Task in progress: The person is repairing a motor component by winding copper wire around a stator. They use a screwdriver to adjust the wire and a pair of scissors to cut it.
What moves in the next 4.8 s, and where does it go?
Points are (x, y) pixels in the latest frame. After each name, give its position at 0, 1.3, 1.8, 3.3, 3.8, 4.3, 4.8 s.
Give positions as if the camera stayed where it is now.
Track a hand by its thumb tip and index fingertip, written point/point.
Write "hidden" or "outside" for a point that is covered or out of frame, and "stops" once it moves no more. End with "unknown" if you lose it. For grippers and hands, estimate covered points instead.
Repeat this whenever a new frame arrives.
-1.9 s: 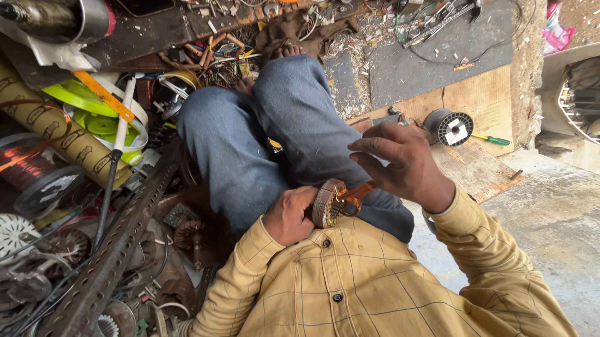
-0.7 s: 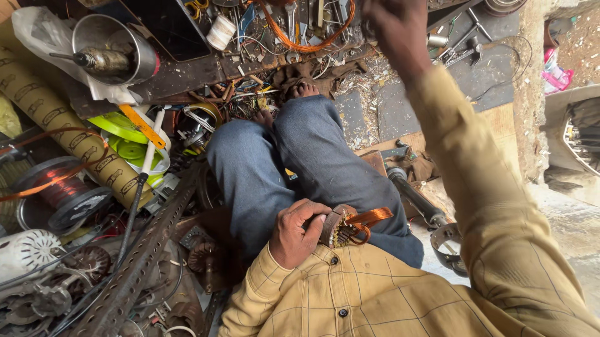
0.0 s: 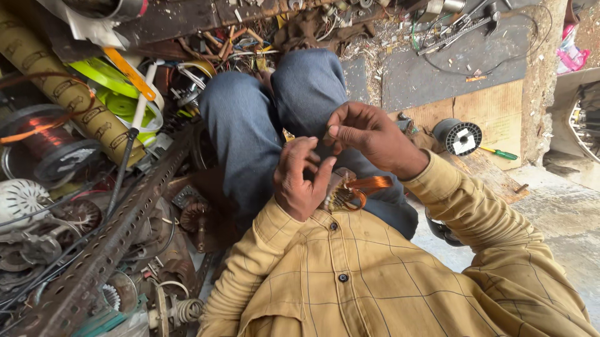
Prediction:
motor stator with copper coil: (341, 190) (333, 191) (327, 187) (337, 156) stops
small yellowish insulation strip: (328, 138) hidden (356, 133) hidden hidden hidden hidden
left hand: (331, 159)/(318, 140) (325, 153)/(322, 147) (314, 192)/(313, 170) (332, 171)/(322, 150) stops
right hand: (335, 131)/(332, 128) (335, 160)/(334, 146) (364, 138)/(365, 133) (353, 181)/(353, 164) (351, 180)/(355, 167) (350, 175)/(352, 163) (343, 175)/(345, 162)

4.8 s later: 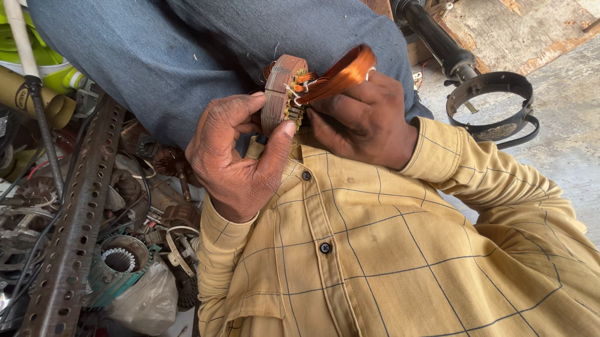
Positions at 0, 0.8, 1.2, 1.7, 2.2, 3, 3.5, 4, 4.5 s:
motor stator with copper coil: (286, 94) (288, 95) (286, 95) (284, 95) (307, 134) (313, 114) (307, 114) (305, 113) (310, 119)
left hand: (286, 120)/(260, 97) (284, 120)/(259, 98) (280, 119)/(253, 96) (277, 115)/(254, 94) (298, 108)/(284, 106) (294, 128)/(298, 109) (284, 122)/(292, 110) (288, 119)/(290, 106) (296, 134)/(300, 116)
right hand: (311, 114)/(308, 96) (319, 130)/(306, 104) (326, 129)/(310, 110) (321, 138)/(303, 105) (370, 145)/(348, 144) (367, 120)/(330, 122) (361, 128)/(336, 126) (336, 147)/(327, 136) (357, 149)/(334, 138)

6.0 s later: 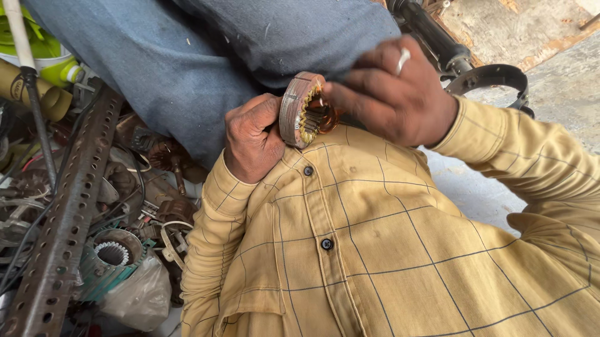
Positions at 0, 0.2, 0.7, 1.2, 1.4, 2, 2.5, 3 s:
left hand: (286, 110)/(294, 101) (284, 109)/(291, 97) (293, 102)/(301, 106) (304, 108)/(305, 102) (302, 109)/(304, 103) (302, 110)/(301, 105) (298, 111)/(296, 107) (296, 109)/(296, 103)
right hand: (340, 106)/(321, 85) (350, 107)/(322, 91) (336, 106)/(326, 88) (345, 136)/(330, 122) (344, 143)/(324, 126) (335, 145)/(321, 140) (337, 142)/(315, 141) (354, 97)/(350, 71)

